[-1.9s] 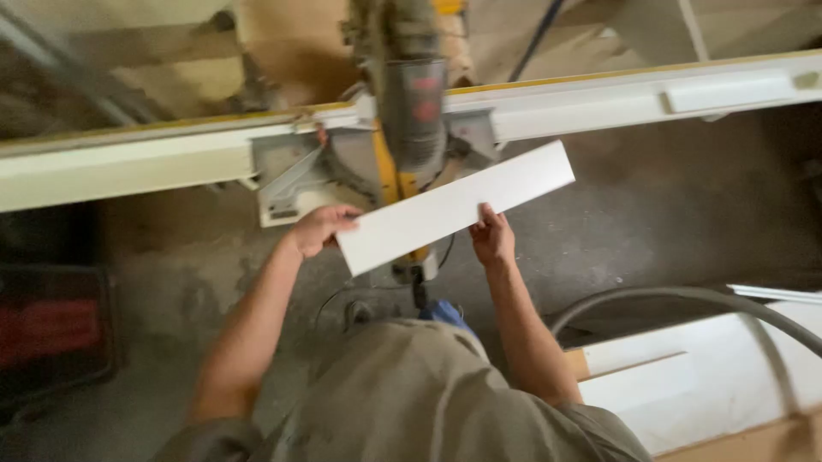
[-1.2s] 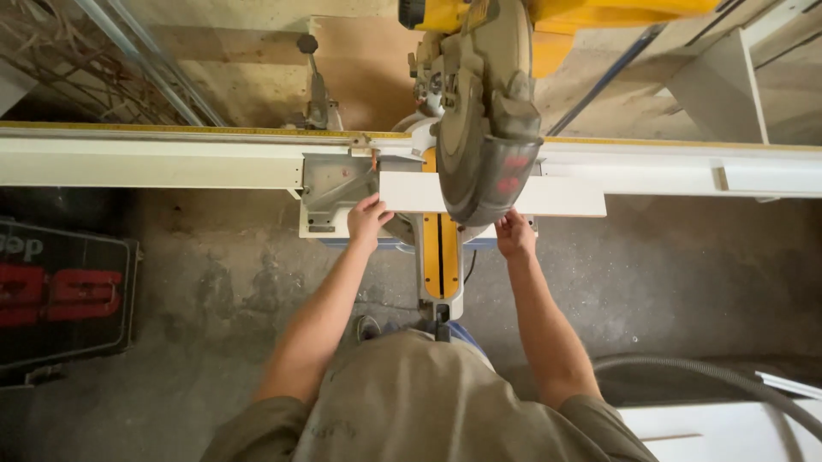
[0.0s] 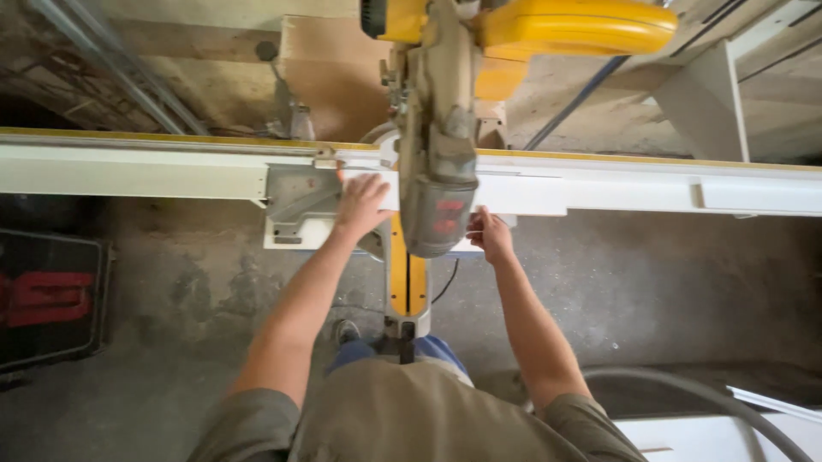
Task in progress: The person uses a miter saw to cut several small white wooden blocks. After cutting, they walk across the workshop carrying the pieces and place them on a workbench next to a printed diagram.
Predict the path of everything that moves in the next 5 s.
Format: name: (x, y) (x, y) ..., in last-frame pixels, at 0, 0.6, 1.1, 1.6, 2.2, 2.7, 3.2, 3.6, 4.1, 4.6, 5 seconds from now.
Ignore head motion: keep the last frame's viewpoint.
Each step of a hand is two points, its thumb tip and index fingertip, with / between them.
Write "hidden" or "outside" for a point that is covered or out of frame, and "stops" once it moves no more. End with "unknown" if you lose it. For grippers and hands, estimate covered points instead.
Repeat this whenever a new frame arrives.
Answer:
white wooden board: (478, 194) (437, 200) (381, 191) (377, 191) (374, 192) (377, 191) (389, 190) (385, 190) stops
yellow miter saw head: (443, 115) (427, 139) (407, 168) (400, 183) (400, 185) (396, 183) (417, 181) (413, 179) stops
left hand: (393, 210)/(390, 187) (388, 210)/(379, 183) (386, 206)/(377, 178) (383, 194)/(383, 182) (382, 193)/(381, 177) (390, 197)/(385, 175) (396, 203)/(391, 181) (395, 203)/(389, 181) (397, 208)/(389, 181) stops

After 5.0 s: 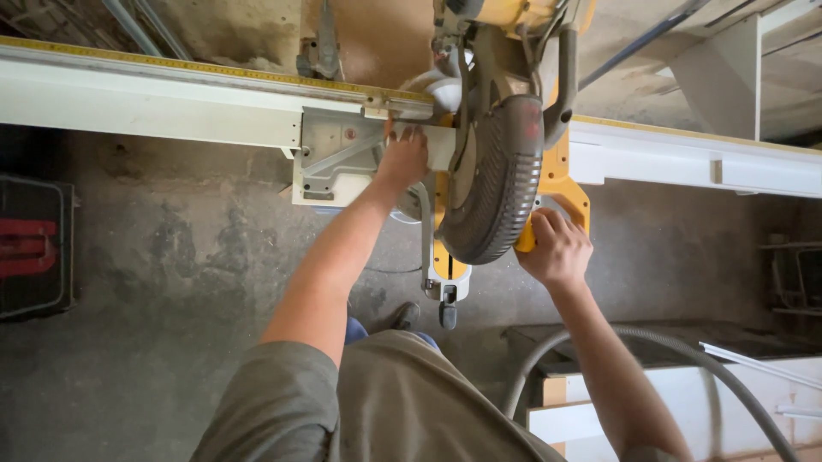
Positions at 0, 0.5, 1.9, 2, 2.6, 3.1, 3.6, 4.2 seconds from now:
white wooden board: (442, 149) (445, 150) (543, 158) (543, 158) (543, 158) (543, 158) (543, 158) (523, 157)
yellow miter saw head: (501, 135) (505, 136) (508, 134) (514, 132) (547, 113) (541, 118) (548, 113) (548, 108)
small white wooden block: hidden hidden (423, 147) (421, 149) (422, 179) (266, 136) (258, 127) (258, 127)
left hand: (428, 169)/(421, 139) (424, 169)/(419, 139) (422, 171)/(418, 138) (421, 169)/(416, 139) (414, 198)/(420, 164) (266, 165)/(272, 119) (398, 208)/(402, 183) (442, 172)/(442, 138)
right hand: (531, 235)/(531, 224) (528, 237)/(528, 222) (536, 232)/(538, 223) (552, 223)/(561, 214) (652, 131)/(663, 103) (653, 131)/(665, 102) (660, 125)/(670, 97) (658, 117)/(665, 82)

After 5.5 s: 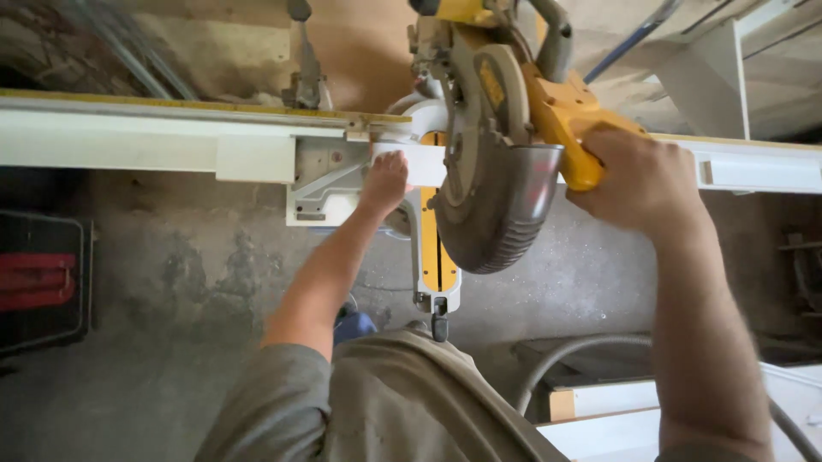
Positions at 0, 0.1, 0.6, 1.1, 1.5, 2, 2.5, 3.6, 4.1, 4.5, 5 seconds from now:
yellow miter saw head: (501, 139) (497, 139) (496, 145) (495, 146) (492, 147) (490, 143) (488, 140) stops
right hand: (570, 190)/(590, 167) (559, 191)/(583, 171) (552, 200)/(585, 214) (555, 226)/(562, 227) (552, 231)/(555, 229) (545, 232)/(550, 230) (537, 233)/(544, 233) (513, 239)/(513, 228) stops

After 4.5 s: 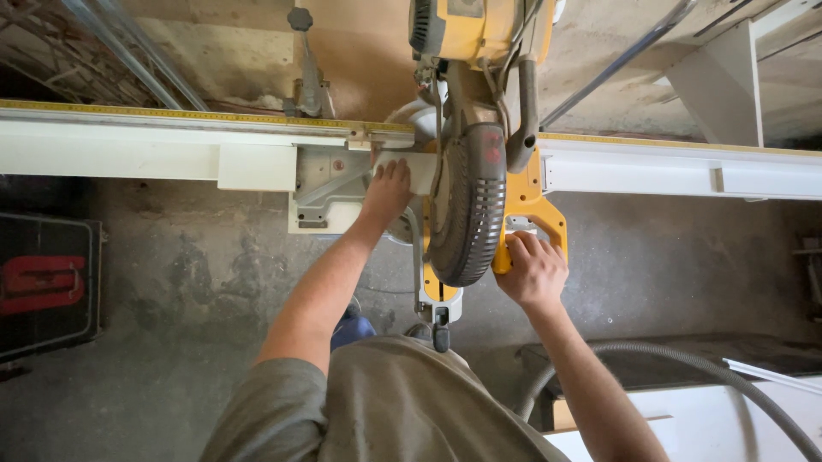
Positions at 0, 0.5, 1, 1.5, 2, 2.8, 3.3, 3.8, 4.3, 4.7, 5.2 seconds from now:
yellow miter saw head: (479, 151) (478, 153) (482, 160) (501, 142) (501, 141) (500, 142) (501, 133) (498, 138) (495, 142) (486, 148) (480, 159)
small white wooden block: hidden hidden (413, 175) (405, 177) (404, 188) (251, 165) stops
left hand: (412, 194)/(406, 168) (411, 197)/(408, 169) (412, 195)/(408, 170) (402, 204)/(410, 180) (401, 197)/(410, 184) (279, 188)/(279, 159) (472, 201)/(466, 161) (417, 192)/(418, 166) (405, 195)/(403, 164) stops
right hand: (508, 256)/(507, 242) (507, 256)/(506, 243) (533, 245)/(532, 241) (610, 130)/(617, 88) (615, 115)/(632, 86) (611, 119)/(622, 76) (605, 112)/(618, 76) (607, 110)/(614, 68) (596, 136)/(607, 100) (557, 182)/(575, 178) (538, 227)/(554, 228)

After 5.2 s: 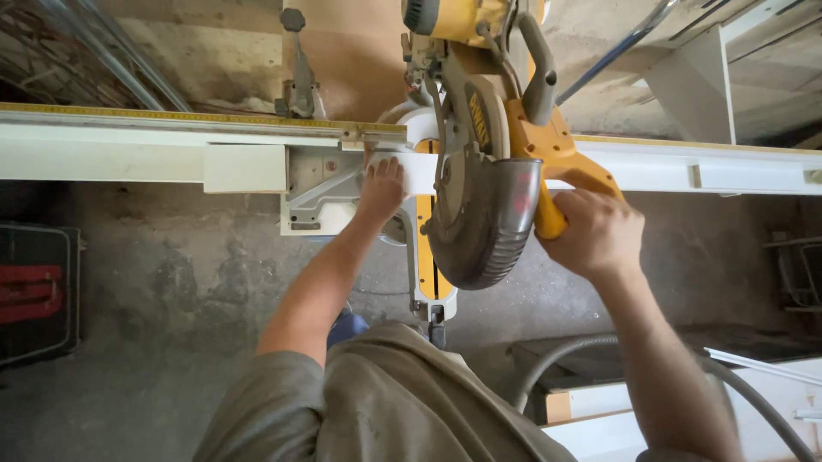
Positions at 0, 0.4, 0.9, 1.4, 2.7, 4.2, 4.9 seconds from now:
white wooden board: (417, 173) (418, 173) (419, 171) (421, 170) (420, 172) (443, 175) hidden
yellow miter saw head: (488, 154) (487, 151) (492, 147) (492, 145) (484, 147) (493, 155) (518, 119)
right hand: (546, 220)/(563, 219) (535, 229)/(547, 235) (535, 230)/(544, 237) (531, 234)/(540, 239) (510, 244)/(509, 235) (561, 187)/(574, 188) unknown

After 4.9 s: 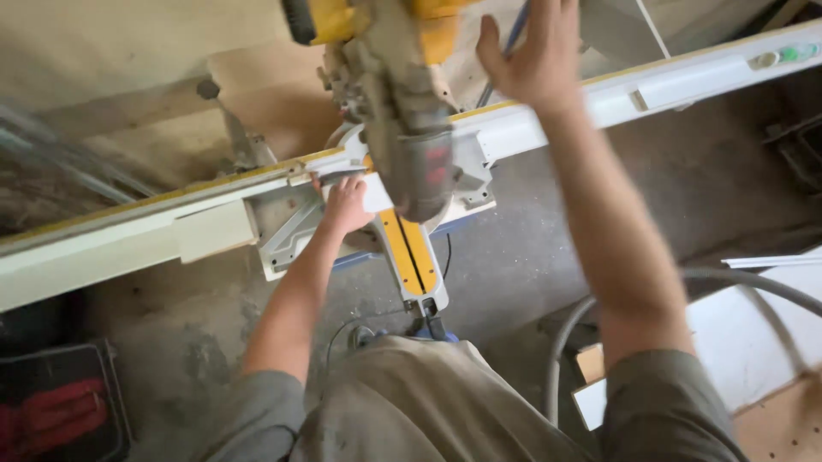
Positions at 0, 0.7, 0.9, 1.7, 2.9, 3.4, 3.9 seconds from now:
white wooden board: hidden hidden (438, 231) (643, 429) (650, 437) (650, 437) hidden
small white wooden block: (362, 195) (238, 241) (221, 233) hidden hidden (211, 228) (211, 228)
white wooden board: (592, 404) (592, 404) (592, 404) (592, 404) (731, 310) (560, 282) (440, 183)
left hand: (373, 214)/(365, 191) (256, 259)/(247, 224) (234, 256)/(227, 215) (508, 348)/(514, 345) (606, 316)/(590, 300) (436, 271)/(428, 264) (353, 220)/(335, 214)

